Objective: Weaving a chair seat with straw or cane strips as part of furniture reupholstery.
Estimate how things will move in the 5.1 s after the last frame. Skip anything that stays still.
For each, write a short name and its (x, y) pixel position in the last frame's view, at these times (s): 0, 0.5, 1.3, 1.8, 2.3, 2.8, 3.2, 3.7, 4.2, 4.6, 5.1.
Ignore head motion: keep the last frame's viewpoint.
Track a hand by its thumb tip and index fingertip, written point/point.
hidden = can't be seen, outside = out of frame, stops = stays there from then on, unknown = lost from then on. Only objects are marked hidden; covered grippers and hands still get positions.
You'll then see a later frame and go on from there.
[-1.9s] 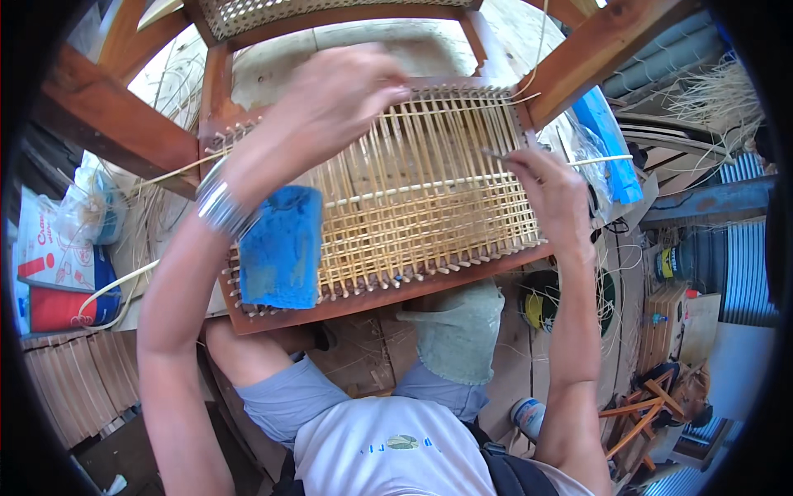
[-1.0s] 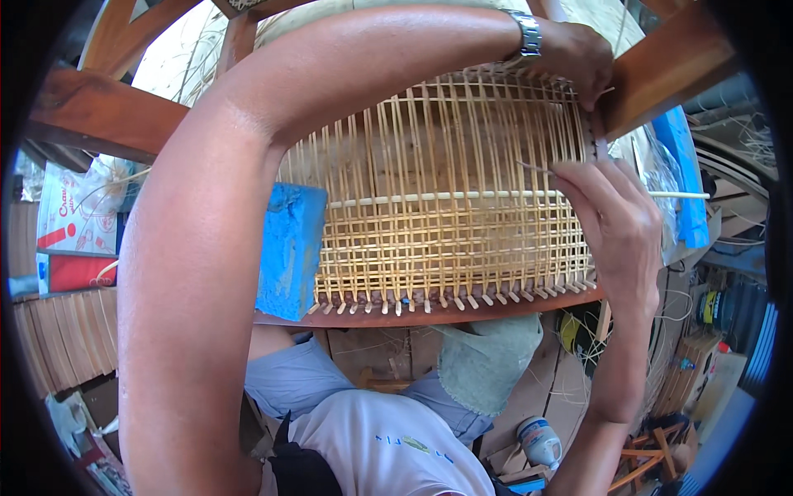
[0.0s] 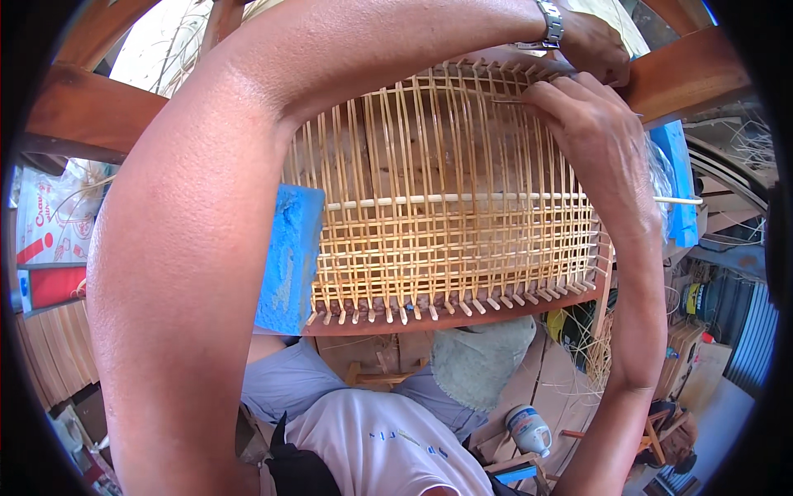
flat metal weaving blade: (523, 102) (534, 83) (588, 103) (600, 104) (598, 115) (511, 87) (524, 95) (469, 73) (440, 76) (418, 79) (391, 84)
thin cane weaving strand: (421, 88) (425, 87) (447, 83) (452, 85) (452, 84) (393, 92) (394, 92) (369, 93) (379, 89) (375, 77) (346, 90)
left hand: (615, 82)/(618, 81) (606, 85)/(599, 82) (604, 83)/(598, 80) (604, 85)/(597, 81) (608, 88)/(601, 79) (595, 97)/(594, 85) (592, 88)/(602, 74) (340, 88)/(336, 58) (350, 87)/(343, 55) (346, 72)/(345, 56) (313, 88)/(315, 58)
right hand: (550, 109)/(546, 94) (557, 91)/(554, 81) (599, 110)/(599, 102) (609, 110)/(608, 103) (610, 122)/(610, 114) (501, 89)/(486, 79) (506, 91)/(494, 79) (460, 76)/(453, 73) (447, 79)/(443, 73) (432, 61)/(426, 59) (392, 87)/(401, 75)

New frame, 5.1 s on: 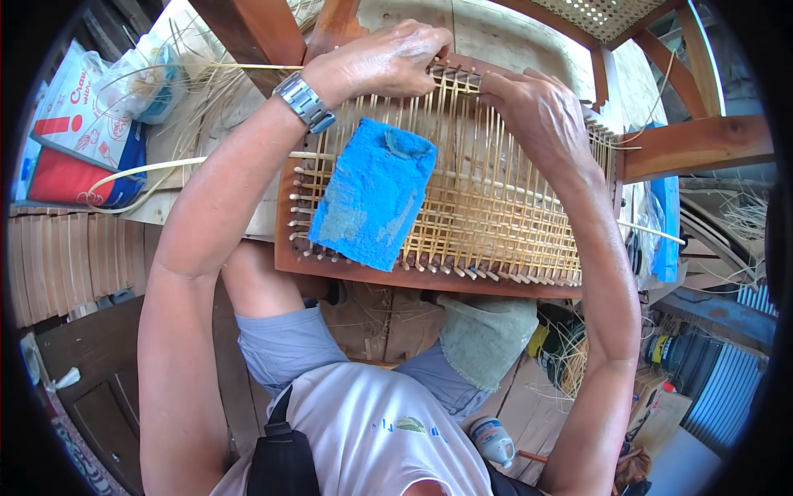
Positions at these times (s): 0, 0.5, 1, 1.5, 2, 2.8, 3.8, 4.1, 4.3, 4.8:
flat metal weaving blade: (489, 94) (481, 91) (485, 89) (489, 86) (481, 79) (468, 68) (522, 108) (556, 100) (580, 95) (616, 119)
thin cane weaving strand: (454, 86) (455, 86) (449, 78) (426, 79) (426, 78) (428, 73) (469, 89) (472, 84) (482, 90) (520, 101)
left hand: (429, 73)/(435, 50) (424, 78)/(432, 53) (425, 74)/(432, 49) (390, 70)/(402, 44) (392, 68)/(400, 38) (360, 78)/(356, 64) (442, 79)/(440, 52) (448, 82)/(442, 46) (458, 83)/(447, 50) (513, 102)/(521, 77)
right hand: (492, 97)/(498, 90) (485, 92)/(490, 88) (477, 83)/(477, 78) (457, 85)/(450, 77) (453, 82)/(456, 75) (462, 74)/(466, 67) (520, 108)/(523, 103) (527, 96)/(526, 91) (579, 101)/(580, 93) (569, 114)/(569, 110)

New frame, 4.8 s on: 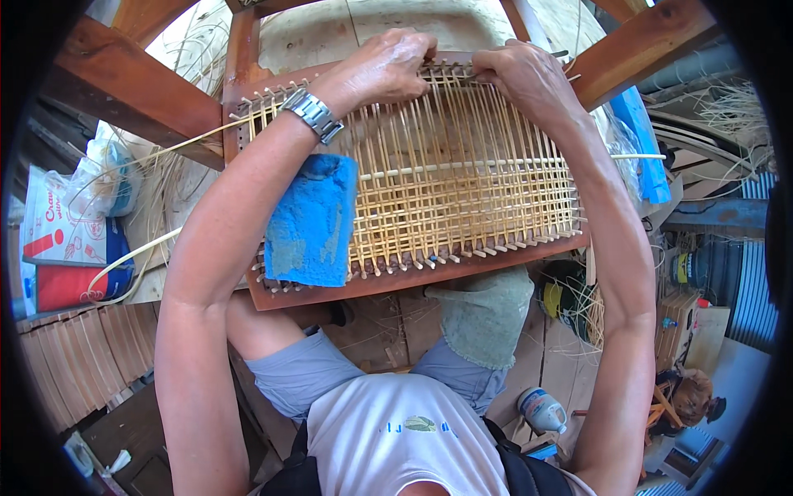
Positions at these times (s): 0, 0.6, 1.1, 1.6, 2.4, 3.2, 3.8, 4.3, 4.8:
flat metal weaving blade: (535, 58) (563, 77) (592, 92) (587, 95) (507, 307) (490, 305) (482, 200) (492, 193) (497, 199)
thin cane weaving strand: (434, 81) (482, 80) (482, 81) (407, 86) (407, 86) (407, 86) (432, 101) (474, 110) (474, 110)
left hand: (424, 84)/(425, 57) (463, 79)/(461, 60) (470, 84)/(460, 57) (458, 70)/(453, 37) unknown
right hand: (485, 73)/(485, 69) (519, 82)/(513, 74) (562, 92)/(552, 88) (595, 106)/(595, 95) (506, 317)/(498, 298) (498, 321)/(498, 301) (485, 213)/(491, 195) (509, 195)/(519, 170) (597, 198)/(609, 188)

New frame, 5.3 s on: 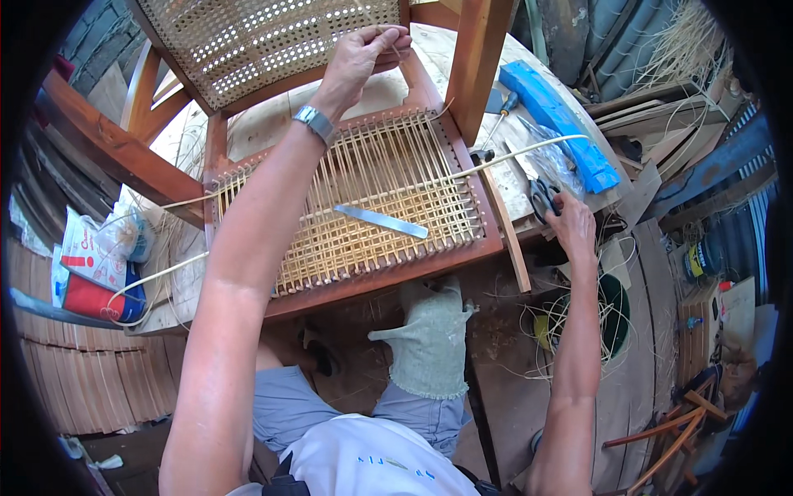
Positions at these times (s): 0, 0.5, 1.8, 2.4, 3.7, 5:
black-handled scissors: (538, 191) (565, 255) (472, 157) (456, 373) (547, 283) (544, 199)
thin cane weaving strand: (341, 144) (353, 135) (366, 135) (320, 141) (320, 141) hidden
short cane offcut: hidden hidden hidden (392, 391) (30, 291) hidden
left hand: (393, 29)/(404, 33) (447, 33)/(449, 42) (446, 48)/(444, 60) (343, 415)/(349, 416) (65, 314)/(61, 297) (221, 327)/(218, 314)
right hand: (554, 210)/(560, 202) (556, 269)/(563, 261) (463, 179)/(492, 191) (410, 390)/(414, 375) (533, 295)/(531, 293) (576, 389)/(576, 383)

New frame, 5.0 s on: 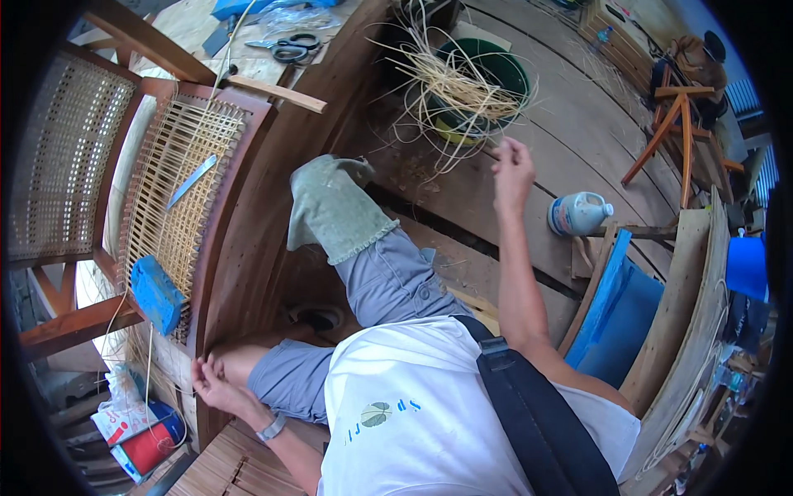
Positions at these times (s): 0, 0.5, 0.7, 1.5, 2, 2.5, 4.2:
left hand: (201, 365)/(194, 360) (238, 311)/(234, 303) (243, 303)/(240, 295) (258, 295)/(258, 288) (257, 306)/(256, 298) (269, 284)/(269, 276) (130, 448)/(124, 442)
right hand: (500, 142)/(497, 138) (460, 105)/(457, 94) (472, 89)/(476, 78) (457, 26)/(452, 24) (430, 59)/(426, 55) (428, 66)/(431, 66) (494, 97)/(492, 79)

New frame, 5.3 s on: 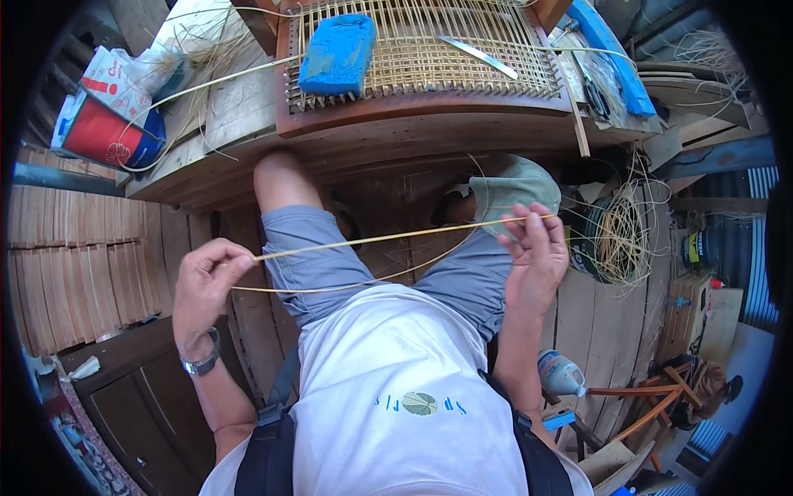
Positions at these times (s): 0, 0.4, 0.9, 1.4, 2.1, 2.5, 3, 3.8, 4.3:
long cane strip: (390, 237) (345, 226) (410, 249) (401, 235) (451, 248) (444, 240) (394, 246) (426, 230) (454, 229)
left hand: (240, 258)/(242, 260) (134, 265)/(133, 268) (386, 260)/(392, 252) (297, 257)/(298, 258) (430, 260)/(431, 245) (387, 248)/(386, 249) (326, 257)/(329, 251) (330, 238)/(329, 233) (340, 228)/(336, 226)
right hand: (538, 218)/(536, 204) (547, 209)/(545, 197) (437, 232)/(434, 222) (522, 213)/(520, 202) (491, 231)/(490, 218) (530, 234)/(534, 219) (587, 252)/(591, 240) (592, 246)/(596, 233) (576, 228)/(576, 216)

